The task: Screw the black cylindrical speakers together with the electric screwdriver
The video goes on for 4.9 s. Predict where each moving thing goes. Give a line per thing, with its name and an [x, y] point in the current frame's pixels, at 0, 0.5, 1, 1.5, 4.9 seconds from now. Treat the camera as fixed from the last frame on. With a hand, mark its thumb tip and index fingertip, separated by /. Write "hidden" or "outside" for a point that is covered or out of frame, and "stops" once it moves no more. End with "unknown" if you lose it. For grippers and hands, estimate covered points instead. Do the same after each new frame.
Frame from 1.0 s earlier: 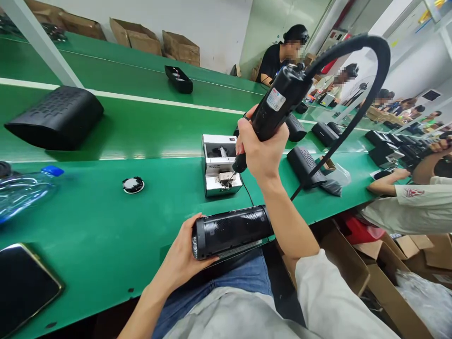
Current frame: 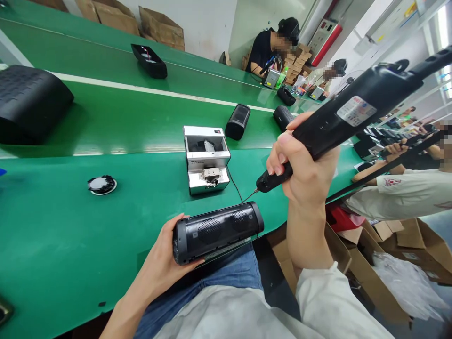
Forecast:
black electric screwdriver: [335, 121] [360, 106] [256, 95] [260, 99] [329, 133]
right hand: [280, 135]/[292, 133] [304, 81]/[321, 82] [217, 104]/[227, 105] [220, 107]/[232, 111] [296, 86]/[295, 79]

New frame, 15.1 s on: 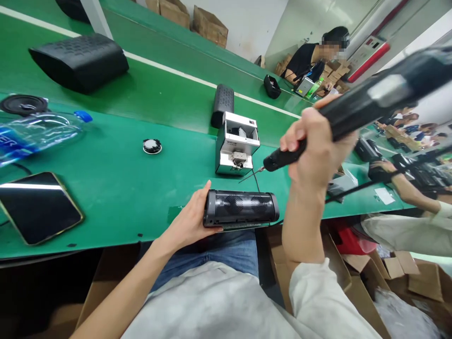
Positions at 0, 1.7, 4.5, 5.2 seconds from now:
black electric screwdriver: [350, 111] [398, 196] outside [325, 91]
black cylindrical speaker: [241, 208] [231, 210] hidden [238, 209]
right hand: [304, 98]/[316, 109] [324, 185]/[348, 171] [381, 186]/[395, 169] [284, 85]/[282, 101]

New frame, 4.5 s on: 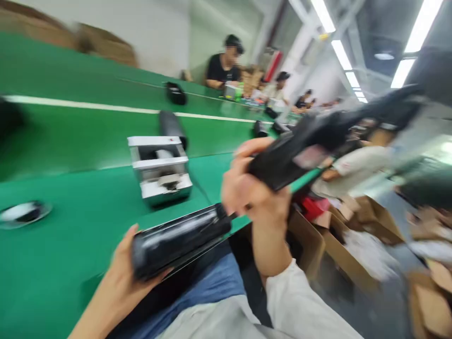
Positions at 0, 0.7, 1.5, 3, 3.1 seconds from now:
black electric screwdriver: [293, 158] [183, 104] [258, 159] [173, 100] [172, 101]
right hand: [221, 185]/[229, 164] [132, 106]/[153, 120] [227, 149]/[241, 142] [138, 110]/[156, 113] [135, 109]/[158, 115]

